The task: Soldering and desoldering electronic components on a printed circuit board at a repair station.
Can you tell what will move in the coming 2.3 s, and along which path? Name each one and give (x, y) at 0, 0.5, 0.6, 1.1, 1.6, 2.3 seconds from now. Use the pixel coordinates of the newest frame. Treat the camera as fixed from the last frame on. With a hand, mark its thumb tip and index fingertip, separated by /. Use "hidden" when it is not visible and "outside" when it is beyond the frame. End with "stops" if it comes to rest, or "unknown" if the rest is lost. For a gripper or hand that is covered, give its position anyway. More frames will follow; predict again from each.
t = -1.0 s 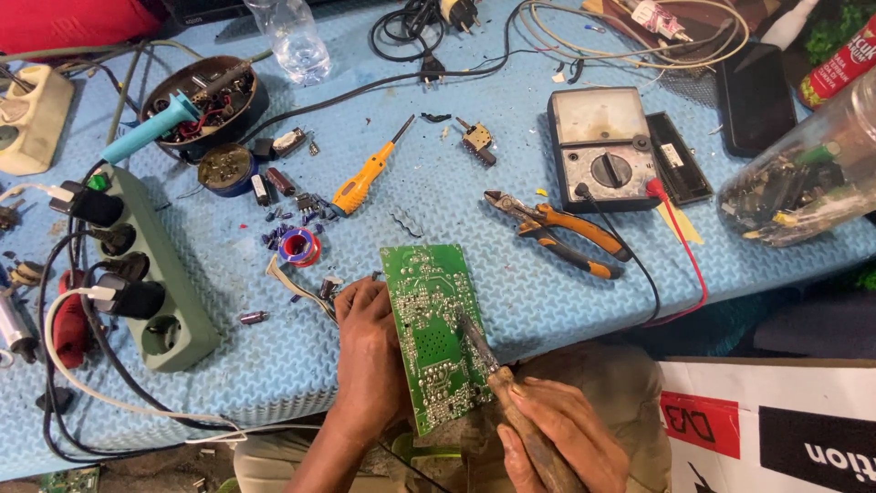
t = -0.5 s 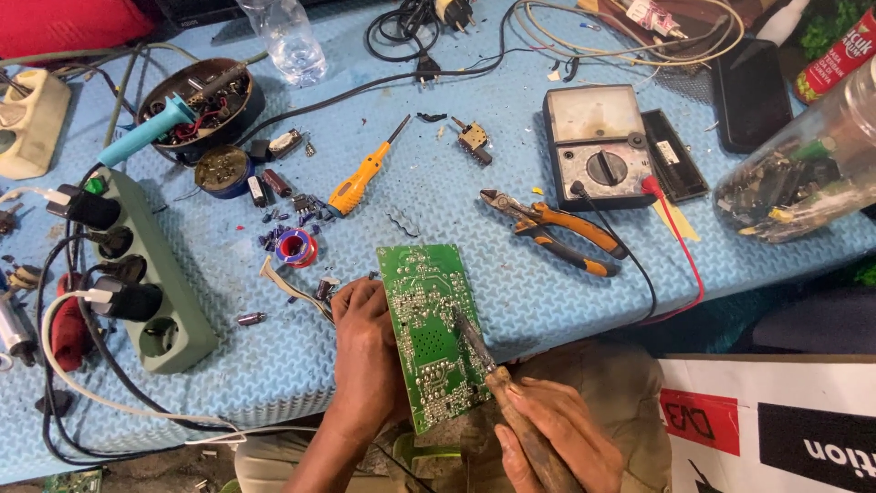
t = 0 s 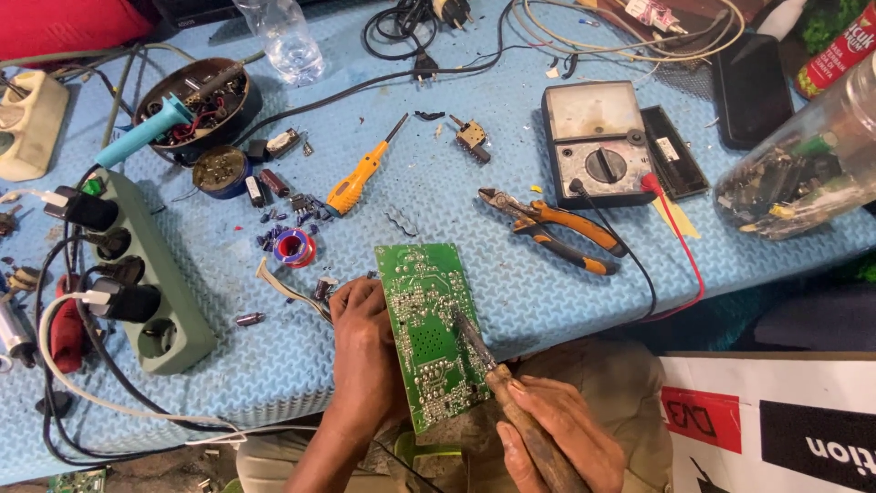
green printed circuit board: (433, 337) (435, 337) (435, 337) (435, 334) (428, 337) (459, 321)
wooden-handled soldering iron: (508, 389) (508, 389) (508, 389) (534, 373) (472, 391) (538, 362)
left hand: (400, 306)/(428, 320) (413, 313)/(429, 321) (422, 323)/(420, 330) (416, 318)/(405, 290) (423, 321)/(391, 312) (342, 370)/(336, 354)
right hand: (502, 425)/(515, 389) (506, 426)/(515, 390) (506, 424)/(516, 388) (513, 415)/(531, 375) (425, 432)/(458, 395) (486, 388)/(541, 372)

